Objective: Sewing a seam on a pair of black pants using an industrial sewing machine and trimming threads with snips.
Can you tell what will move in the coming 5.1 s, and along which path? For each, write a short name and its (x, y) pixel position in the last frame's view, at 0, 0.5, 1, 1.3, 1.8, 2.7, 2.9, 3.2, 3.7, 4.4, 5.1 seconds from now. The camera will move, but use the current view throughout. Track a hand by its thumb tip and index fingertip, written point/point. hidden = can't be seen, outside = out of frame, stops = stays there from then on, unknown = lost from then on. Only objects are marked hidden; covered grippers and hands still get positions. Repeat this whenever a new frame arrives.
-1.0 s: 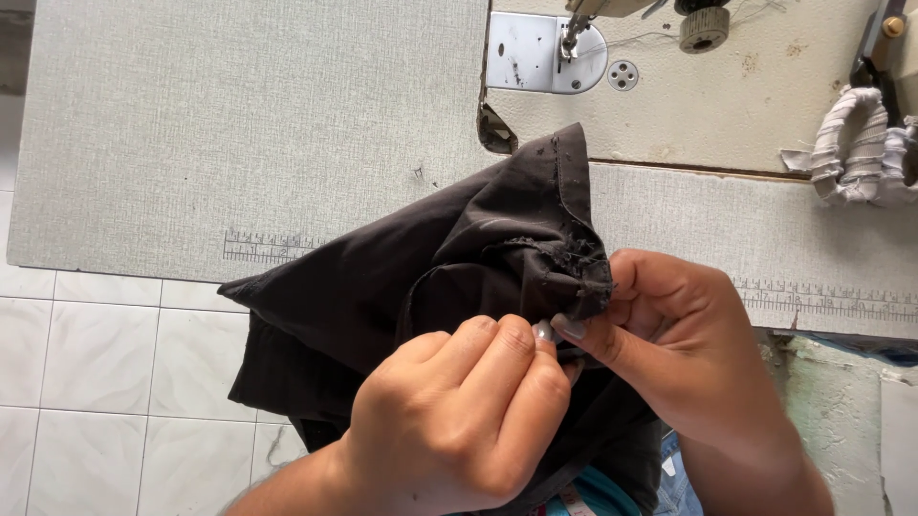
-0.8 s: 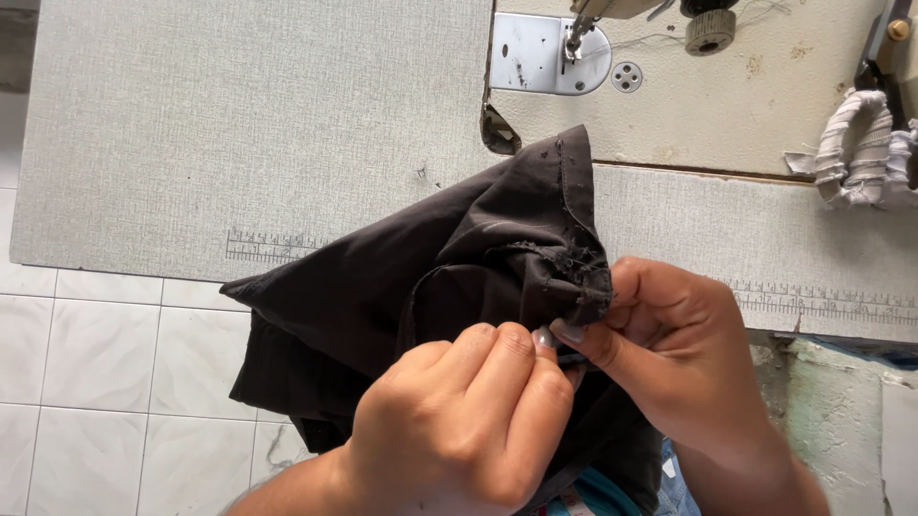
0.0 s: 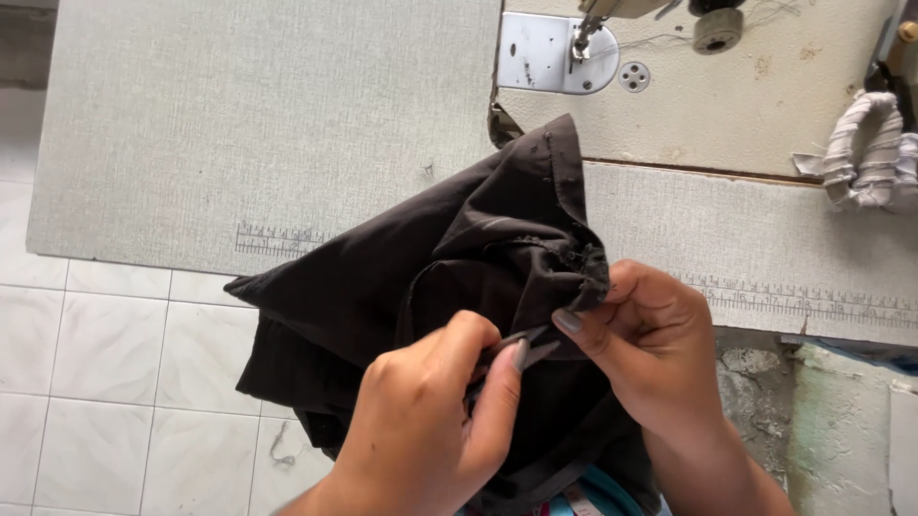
black pants: (445, 294) (436, 309) (441, 312) (441, 310) (496, 386) (481, 327) (358, 394) (245, 482) (513, 400) (535, 416) (552, 402)
black thread snips: (516, 351) (526, 367) (553, 355) (544, 356) (727, 118) (716, 68) stops
left hand: (514, 356)/(493, 355) (522, 373)/(505, 387) (541, 378)/(511, 413) (530, 378)/(501, 412) (649, 164)/(685, 148) (509, 221)/(502, 222) (349, 303)/(329, 310) outside (516, 263)/(506, 189) (528, 288)/(533, 279) (584, 294)/(599, 264)
right hand: (563, 314)/(589, 313) (566, 333)/(573, 320) (560, 335)/(584, 333) (548, 328)/(565, 325) (611, 368)/(628, 355) (472, 396)/(525, 361) (317, 395)/(335, 344) (339, 448)/(326, 441) (670, 321)/(653, 301) (597, 291)/(624, 286) (638, 265)/(648, 245)

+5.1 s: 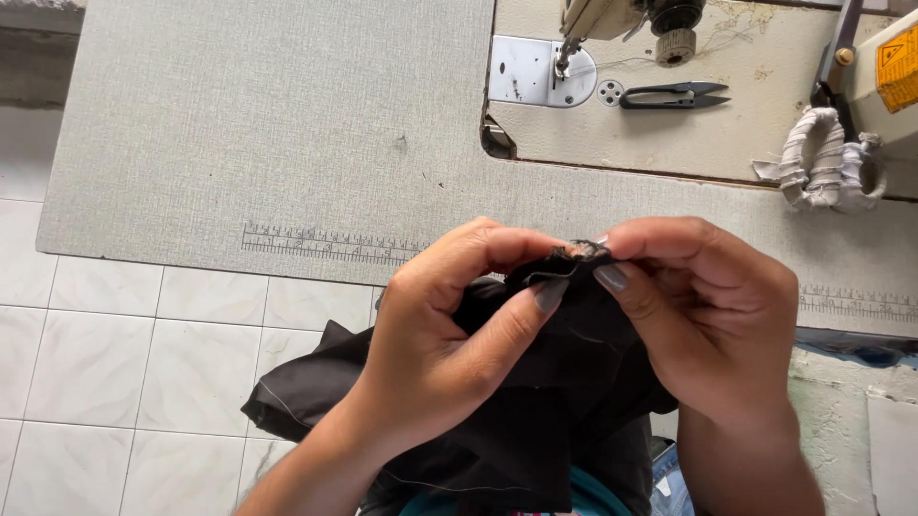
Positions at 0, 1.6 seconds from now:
black pants: (531, 387) (342, 253)
right hand: (605, 267)/(614, 249) (419, 376)/(401, 365)

